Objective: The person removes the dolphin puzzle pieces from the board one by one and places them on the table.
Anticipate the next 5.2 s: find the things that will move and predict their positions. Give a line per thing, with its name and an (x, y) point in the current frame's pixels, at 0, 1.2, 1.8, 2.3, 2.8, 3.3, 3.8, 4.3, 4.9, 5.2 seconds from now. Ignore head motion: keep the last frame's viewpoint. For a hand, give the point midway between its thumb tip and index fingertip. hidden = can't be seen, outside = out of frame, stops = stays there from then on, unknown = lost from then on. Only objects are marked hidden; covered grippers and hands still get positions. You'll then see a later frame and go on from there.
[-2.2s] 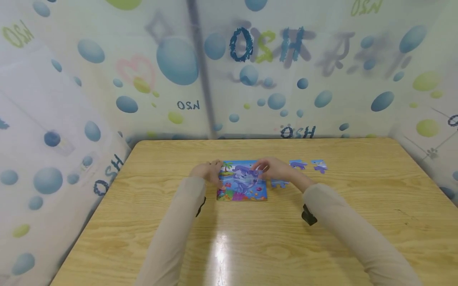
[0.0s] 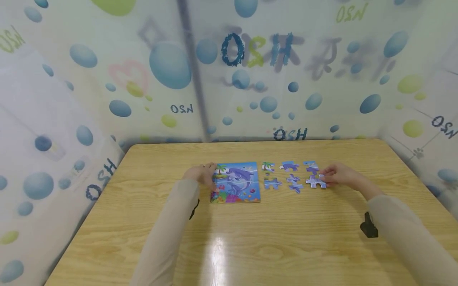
corner puzzle piece with green coral: (219, 196) (219, 196) (219, 196) (219, 196) (219, 196) (219, 196) (220, 193) (222, 189) (244, 189) (257, 192)
right hand: (317, 177) (306, 167) (270, 167) (249, 170) (225, 179) (217, 192) (217, 189) (221, 183) (242, 180) (256, 183)

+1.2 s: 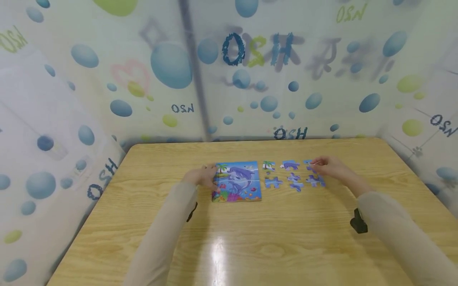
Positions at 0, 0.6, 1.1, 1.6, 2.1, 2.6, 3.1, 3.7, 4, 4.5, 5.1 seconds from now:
corner puzzle piece with green coral: (220, 195) (220, 195) (220, 195) (220, 195) (220, 195) (222, 192) (224, 188) (245, 188) (258, 191) (276, 201) (276, 202)
right hand: (307, 166) (271, 166) (250, 169) (226, 178) (218, 191) (218, 188) (222, 182) (243, 179) (257, 182) (273, 194) (274, 191)

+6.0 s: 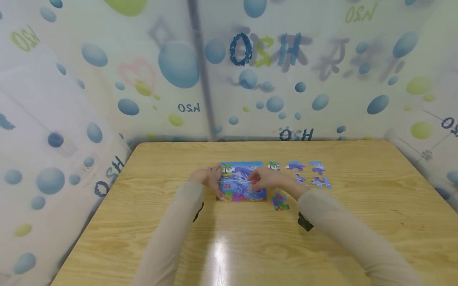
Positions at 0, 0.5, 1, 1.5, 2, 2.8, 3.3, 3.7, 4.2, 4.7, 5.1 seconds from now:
puzzle piece with pink coral: (240, 196) (240, 196) (240, 196) (242, 194) (257, 192) (289, 196) (306, 204) stops
right hand: (246, 186) (239, 192) (239, 193) (241, 191) (255, 189) (289, 193) (306, 198) (306, 199) (300, 190) (275, 179) (254, 182)

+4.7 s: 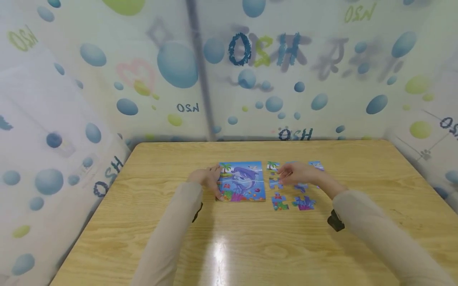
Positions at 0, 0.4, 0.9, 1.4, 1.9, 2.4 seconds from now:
blue corner puzzle piece with red fish: (258, 194) (258, 194) (258, 194) (258, 193) (259, 190) (273, 188)
right hand: (274, 178) (253, 182) (248, 190) (249, 186) (257, 181) (271, 181)

